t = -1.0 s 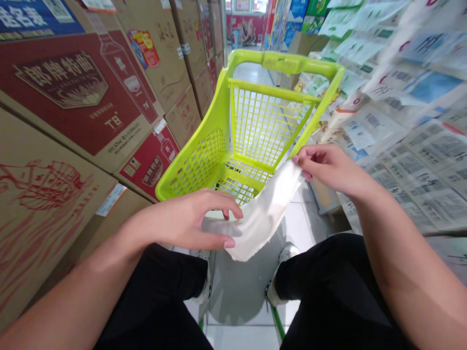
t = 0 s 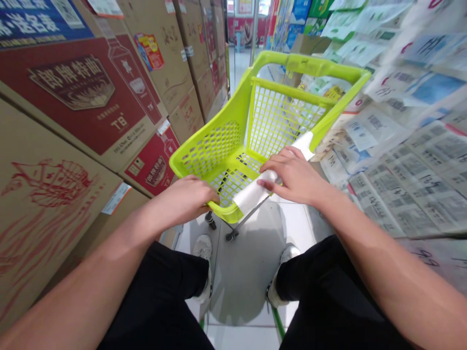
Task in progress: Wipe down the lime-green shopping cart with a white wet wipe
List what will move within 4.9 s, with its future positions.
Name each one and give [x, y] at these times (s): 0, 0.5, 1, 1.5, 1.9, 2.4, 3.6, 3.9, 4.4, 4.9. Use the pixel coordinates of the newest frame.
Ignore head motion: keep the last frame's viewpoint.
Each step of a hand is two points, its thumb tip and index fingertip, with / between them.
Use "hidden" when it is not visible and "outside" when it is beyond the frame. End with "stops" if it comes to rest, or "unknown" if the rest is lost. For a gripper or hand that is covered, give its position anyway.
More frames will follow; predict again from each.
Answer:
lime-green shopping cart: [255, 138] [259, 132] [261, 131] [262, 131] [263, 130] [266, 132] [266, 132] [263, 133] stops
white wet wipe: [267, 181] [270, 163] [269, 167] [266, 170] [276, 158] [305, 143] [305, 142] [276, 160] [262, 166] [283, 161]
left hand: [209, 205]/[215, 210] [220, 205]/[214, 196] [222, 198]/[219, 192] [225, 196]/[222, 191] [221, 196]/[217, 191] [219, 198]/[210, 192] [222, 191]/[229, 169] [222, 194]/[214, 193] [209, 198]/[199, 200] [197, 202]/[192, 205]
right hand: [255, 182]/[260, 178] [247, 178]/[250, 176] [241, 182]/[243, 181] [232, 188]/[238, 184] [243, 174]/[253, 170] [269, 160]/[278, 155] [272, 151]/[269, 153] [258, 163]/[255, 162] [263, 159]/[262, 159] [273, 156]/[270, 150]

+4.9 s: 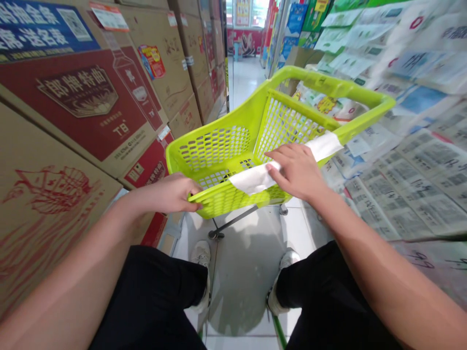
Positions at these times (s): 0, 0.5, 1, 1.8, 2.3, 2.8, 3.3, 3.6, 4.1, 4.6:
lime-green shopping cart: [261, 142] [258, 142] [261, 143] [271, 142] [268, 142] [267, 141] [269, 141] [270, 140] [278, 142] [277, 139]
white wet wipe: [281, 166] [269, 169] [268, 172] [306, 155] [289, 164] [277, 167] [279, 167] [275, 171] [291, 184] [312, 153]
left hand: [197, 207]/[192, 210] [194, 204]/[188, 206] [206, 204]/[202, 206] [219, 200]/[208, 201] [217, 199]/[207, 200] [222, 198]/[213, 198] [231, 198]/[220, 199] [237, 198]/[226, 199] [276, 201]/[267, 200] [285, 180]/[287, 172]
right hand: [272, 162]/[269, 156] [268, 160]/[265, 149] [272, 159]/[270, 150] [290, 155]/[285, 150] [282, 160]/[279, 148] [265, 169]/[268, 158] [267, 169]/[268, 159] [279, 162]/[275, 161] [276, 180]/[271, 182] [312, 165]/[322, 142]

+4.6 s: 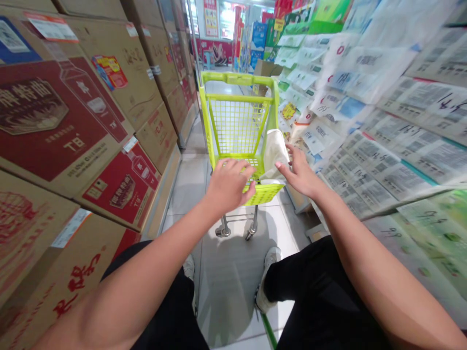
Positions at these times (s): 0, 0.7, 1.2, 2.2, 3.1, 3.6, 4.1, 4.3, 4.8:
lime-green shopping cart: [241, 146] [231, 140] [225, 144] [231, 154] [238, 154] [231, 155] [230, 158] [227, 154] [240, 157]
white wet wipe: [274, 156] [282, 150] [286, 154] [299, 157] [276, 177] [281, 194] [276, 192] [298, 182] [304, 183]
left hand: [251, 182]/[253, 174] [249, 180]/[250, 168] [261, 183]/[263, 167] [252, 179]/[240, 165] [264, 181]/[244, 183] [250, 164]/[249, 161] [246, 180]/[245, 167] [236, 177]/[222, 173] [262, 175]/[252, 170]
right hand: [275, 166]/[282, 146] [293, 172]/[292, 167] [308, 163]/[305, 165] [326, 162]/[323, 164] [276, 180]/[280, 186] [273, 201]/[271, 205] [280, 173]/[291, 187] [295, 174]/[298, 184] [305, 169]/[306, 181]

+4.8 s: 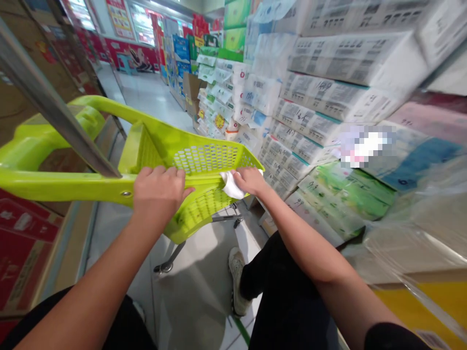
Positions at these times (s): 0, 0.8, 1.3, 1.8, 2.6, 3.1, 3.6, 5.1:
lime-green shopping cart: [161, 173] [173, 174] [160, 177] [160, 177] [159, 176] [160, 176] [156, 175] [159, 169]
white wet wipe: [235, 184] [220, 193] [218, 193] [219, 193] [220, 195] [209, 196] [221, 190] [201, 186]
left hand: [190, 186]/[178, 183] [191, 191]/[178, 189] [190, 193]/[178, 188] [190, 194]/[177, 189] [190, 193]/[180, 191] [181, 191]/[177, 192] [180, 189]/[169, 190] [169, 185]/[161, 180]
right hand: [231, 172]/[237, 181] [217, 187]/[221, 185] [216, 185]/[222, 187] [217, 185]/[223, 188] [219, 185]/[225, 188] [211, 184]/[220, 187] [221, 175]/[226, 185] [193, 180]/[201, 182]

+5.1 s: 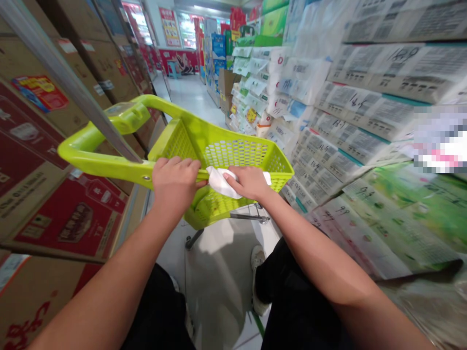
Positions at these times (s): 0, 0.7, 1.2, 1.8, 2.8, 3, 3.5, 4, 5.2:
lime-green shopping cart: [193, 163] [193, 163] [195, 166] [193, 164] [194, 166] [194, 166] [199, 165] [200, 172] [179, 175]
white wet wipe: [230, 182] [230, 183] [236, 181] [234, 181] [227, 180] [249, 177] [214, 171] [213, 188] [198, 194]
left hand: [201, 179]/[195, 174] [202, 180]/[199, 178] [206, 181]/[201, 179] [205, 179]/[203, 179] [206, 180]/[203, 174] [204, 181]/[200, 168] [197, 175]/[191, 156] [176, 183]/[193, 165] [154, 189]/[162, 169]
right hand: [222, 175]/[230, 178] [222, 173]/[232, 180] [226, 174]/[236, 180] [222, 175]/[229, 180] [226, 179]/[230, 181] [244, 170]/[246, 178] [211, 179]/[196, 175] [196, 183]/[194, 181] [184, 192]/[193, 183]

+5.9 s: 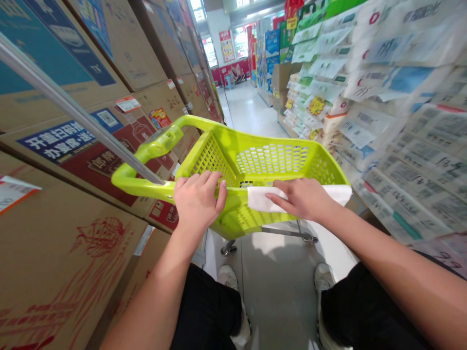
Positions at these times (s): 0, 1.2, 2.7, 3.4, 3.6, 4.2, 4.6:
lime-green shopping cart: [241, 180] [255, 174] [247, 175] [248, 173] [244, 171] [256, 174] [259, 170]
white wet wipe: [288, 197] [292, 190] [298, 190] [286, 192] [295, 190] [283, 192] [306, 187]
left hand: [223, 180]/[220, 183] [246, 181]/[240, 182] [235, 173]/[233, 173] [227, 172]/[225, 182] [223, 170]/[220, 182] [235, 180]/[233, 176] [226, 180]/[225, 179]
right hand: [269, 194]/[280, 193] [250, 185]/[255, 188] [281, 189]/[294, 187] [267, 193]/[279, 188] [284, 190]/[300, 188] [243, 185]/[256, 186] [288, 177]/[300, 184]

